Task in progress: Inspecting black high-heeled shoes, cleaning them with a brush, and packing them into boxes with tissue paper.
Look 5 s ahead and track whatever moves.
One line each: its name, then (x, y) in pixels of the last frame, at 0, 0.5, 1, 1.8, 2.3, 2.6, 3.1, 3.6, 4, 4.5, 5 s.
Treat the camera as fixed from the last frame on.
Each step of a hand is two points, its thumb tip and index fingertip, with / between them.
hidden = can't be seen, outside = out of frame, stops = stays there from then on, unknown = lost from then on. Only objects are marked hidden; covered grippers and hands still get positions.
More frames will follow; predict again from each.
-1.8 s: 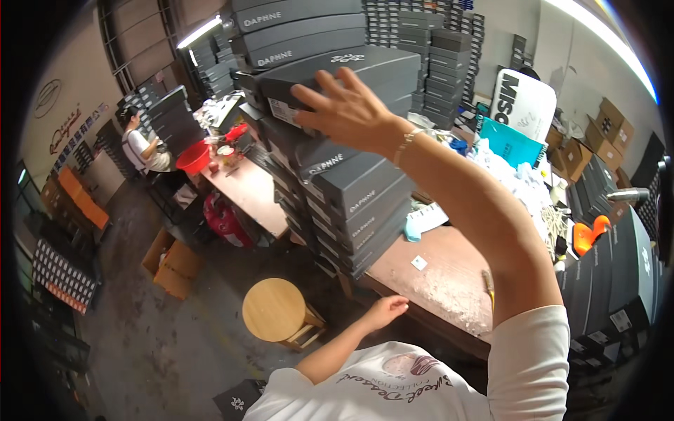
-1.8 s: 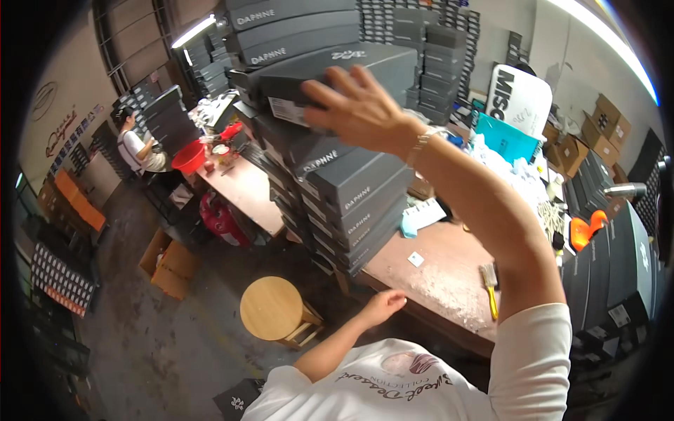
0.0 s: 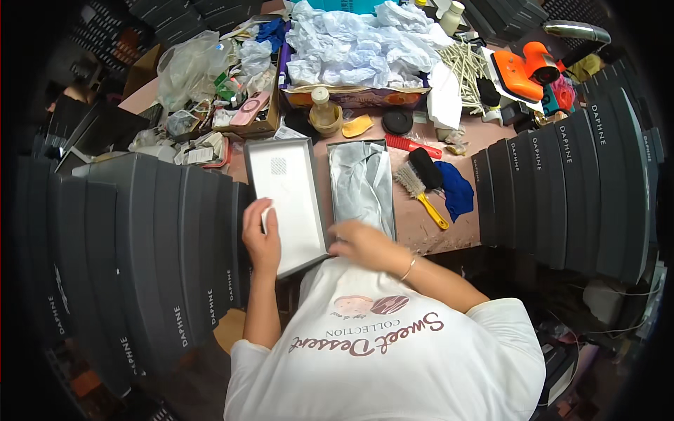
black high-heeled shoe: hidden (349, 240) (397, 247) (329, 209) (285, 190) (285, 190) (285, 190) (285, 190) (290, 181) (295, 194) (317, 179)
black high-heeled shoe: hidden hidden hidden hidden (353, 193) (343, 176) (322, 205) (432, 200) (377, 188) (357, 200) (372, 182)
white tissue shoe wrapper: (361, 189) (357, 194) (371, 203) (266, 210) stops
white tissue shoe wrapper: hidden hidden hidden (355, 187) (352, 187) (341, 176) (320, 230) (333, 219) (350, 188) stops
left hand: (275, 212)/(268, 199) (348, 213)/(351, 205) (333, 184)/(348, 175) (318, 209)/(317, 201) (329, 205)/(322, 193) (330, 201)/(340, 195) (308, 245)/(304, 234) (283, 238)/(281, 220) (312, 197)/(302, 184) (295, 209)/(290, 212) (303, 193)/(299, 191)
right hand: (334, 250)/(338, 235) (365, 252)/(363, 234) (403, 277)/(417, 255) (366, 273)/(355, 239) (346, 217)/(355, 212) (358, 234)/(354, 210) (352, 245)/(352, 240) (471, 209)/(470, 200) (381, 233)/(395, 213) (359, 217)/(360, 211) (377, 205)/(371, 190)

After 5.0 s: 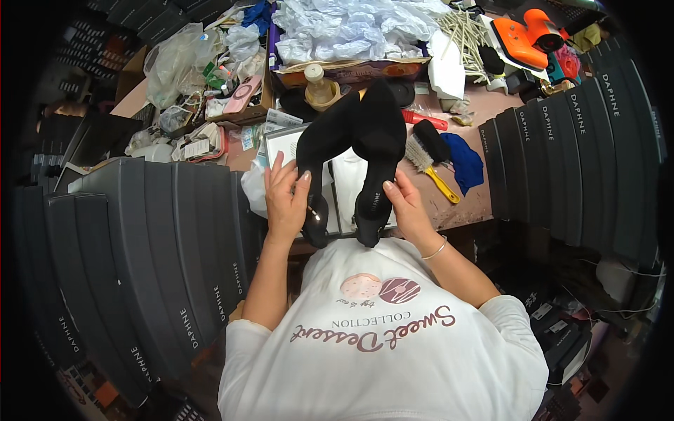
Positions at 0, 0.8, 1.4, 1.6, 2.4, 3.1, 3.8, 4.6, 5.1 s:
black high-heeled shoe: (319, 160) (308, 191) (320, 166) (356, 166) (323, 182) (290, 196) (281, 245) (278, 207) (302, 193)
black high-heeled shoe: (378, 158) (399, 179) (358, 163) stops
black polishing sponge: (432, 141) (432, 141) (432, 141) (432, 141) (425, 138) (350, 276) (319, 268) (334, 208) (324, 208)
left hand: (306, 175)/(302, 173) (331, 214)/(340, 238) (314, 173)/(327, 180) (313, 180)/(329, 180) (320, 179)/(346, 176) (281, 182)/(296, 176) (280, 223)/(281, 209) (302, 200)/(325, 195) (342, 214)/(361, 208)
right hand: (385, 182)/(378, 166) (393, 222)/(365, 213) (366, 177)/(370, 166) (351, 181)/(352, 175) (427, 151)/(428, 135) (360, 265)/(343, 266) (340, 259)/(318, 255) (362, 219)/(341, 204) (331, 229)/(309, 213)

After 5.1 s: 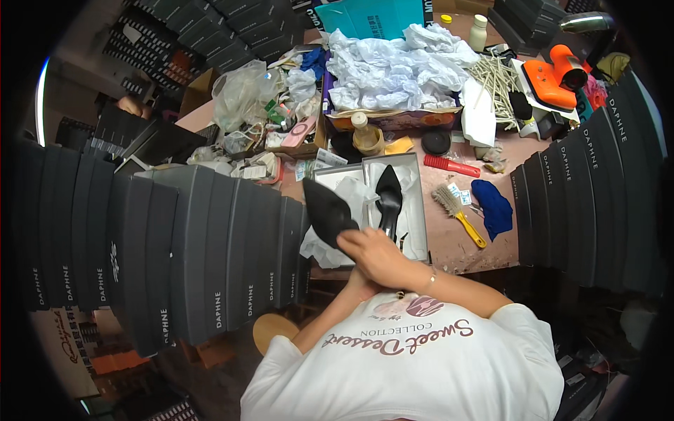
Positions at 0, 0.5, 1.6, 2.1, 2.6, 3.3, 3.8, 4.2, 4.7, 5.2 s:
black high-heeled shoe: (337, 223) (347, 226) (326, 226) (329, 211) stops
black high-heeled shoe: (389, 203) (389, 203) (389, 203) (388, 211) (363, 227) (382, 241) (380, 229) (388, 208) (365, 187) (331, 191)
black polishing sponge: (353, 237) (377, 253) (399, 268) (404, 227) (395, 232) (376, 214) (380, 216) (376, 258) (362, 243) (368, 231)
left hand: (370, 247)/(389, 243) (364, 237)/(380, 240) (329, 226)/(343, 226) (325, 246)/(315, 236) (335, 209)/(365, 201) (360, 224)/(384, 219) (352, 227)/(382, 218) (375, 211)/(383, 185) (349, 185)/(365, 170) (313, 166)/(314, 166)
right hand: (357, 256)/(340, 239) (386, 277)/(382, 274) (407, 260)/(393, 263) (399, 226)/(407, 214) (383, 252)/(382, 233) (369, 220)/(372, 215) (384, 240)/(373, 224) (382, 275)/(378, 269) (374, 259)/(365, 251) (389, 246)/(372, 234)

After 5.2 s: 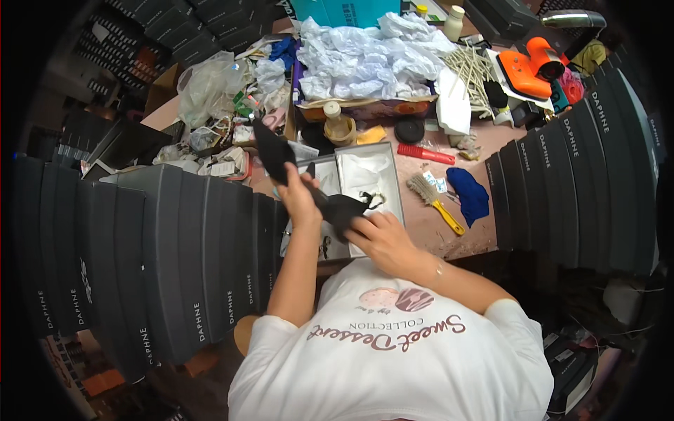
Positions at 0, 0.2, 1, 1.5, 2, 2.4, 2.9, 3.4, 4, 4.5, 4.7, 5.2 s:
black high-heeled shoe: (311, 172) (311, 172) (311, 172) (311, 172) (311, 172) (311, 172) (311, 172) (311, 172) (311, 172) (311, 172) (311, 172) (302, 202)
black high-heeled shoe: (305, 184) (304, 183) (319, 197) (333, 198) (338, 191) (370, 190) (367, 211) (373, 218) (361, 212) (360, 205) (366, 210) (380, 185)
black polishing sponge: (348, 224) (339, 222) (390, 182) (376, 211) (426, 186) (411, 137) (370, 164) (385, 156) (411, 171) (350, 218) (372, 148) (419, 143)
left hand: (287, 158)/(288, 158) (282, 160)/(281, 158) (300, 162)/(323, 164) (323, 176)/(346, 177) (347, 209)/(354, 204) (377, 219)/(378, 221) (382, 237)/(381, 235) (380, 251)/(382, 244) (366, 242)/(370, 236) (369, 241)/(365, 220) (376, 237)/(377, 234) (301, 214)/(294, 210)
right hand: (370, 238)/(351, 227) (361, 239)/(340, 222) (402, 191)/(391, 173) (376, 217)/(368, 206) (428, 188)/(429, 170) (413, 144)/(410, 132) (368, 178)/(374, 171) (384, 187)/(389, 186) (419, 175)/(421, 169) (350, 241)/(351, 237) (375, 153)/(380, 153) (422, 141)/(426, 132)

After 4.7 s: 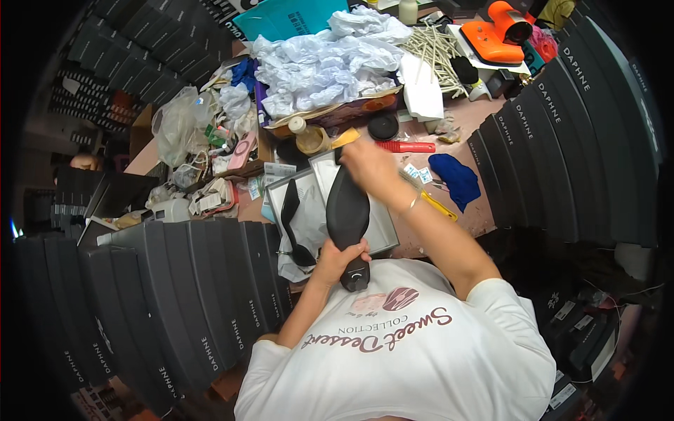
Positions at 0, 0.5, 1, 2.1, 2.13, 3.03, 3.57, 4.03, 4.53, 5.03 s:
black high-heeled shoe: (292, 222) (291, 221) (279, 234) (323, 247) (324, 252) (324, 246) (331, 238) (333, 218) (350, 234) (303, 218)
black high-heeled shoe: (349, 219) (356, 187) stops
black polishing sponge: (343, 156) (395, 137) (372, 143) (326, 271) (327, 277) (344, 224) (417, 159) (434, 149) stops
yellow-handled brush: (434, 203) (434, 203) (434, 203) (434, 203) (434, 203) (434, 203) (434, 203) (416, 195) (411, 160) (422, 165)
left hand: (363, 245)/(365, 241) (293, 230)/(286, 227) (296, 230)/(314, 244) (332, 241)/(363, 222) (331, 241)/(363, 222) (323, 250)/(330, 236) (338, 267)/(344, 246) (351, 245)/(355, 234) (365, 266)/(363, 263) (330, 237)/(318, 228)
right hand: (346, 161)/(352, 160) (397, 136)/(399, 126) (373, 140)/(370, 126) (335, 284)/(331, 278) (339, 287)/(334, 283) (351, 238)/(348, 229) (415, 161)/(419, 153) (420, 205)/(422, 193) (411, 186)/(394, 165) (420, 177)/(422, 156)

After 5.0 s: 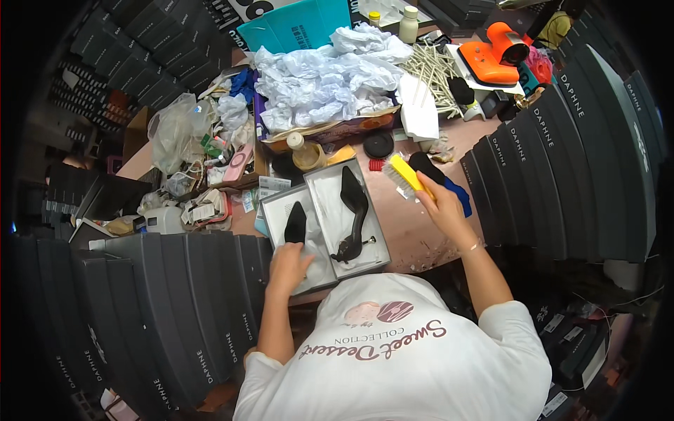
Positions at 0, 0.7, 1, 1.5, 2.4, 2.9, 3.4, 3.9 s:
black high-heeled shoe: (354, 214) (345, 236) (335, 231) (333, 243) (348, 207) stops
yellow-handled brush: (415, 184) (405, 179) (378, 199) (357, 227) (373, 185) (381, 161) stops
crumpled white tissue paper: hidden hidden hidden hidden hidden (379, 106) (378, 166) (356, 184)
left hand: (322, 253)/(310, 244) (354, 265)/(353, 262) (343, 266)/(343, 263) (339, 274)/(339, 271) (375, 263)/(397, 234) (458, 209)/(464, 190) (368, 158)/(377, 156) (337, 194)/(339, 192)
right hand: (412, 196)/(415, 174) (429, 187)/(423, 172) (412, 192)/(400, 169) (383, 230)/(377, 206) (380, 180)/(378, 174) (384, 104)/(386, 103) (377, 163)/(383, 157) (372, 151)/(377, 150)

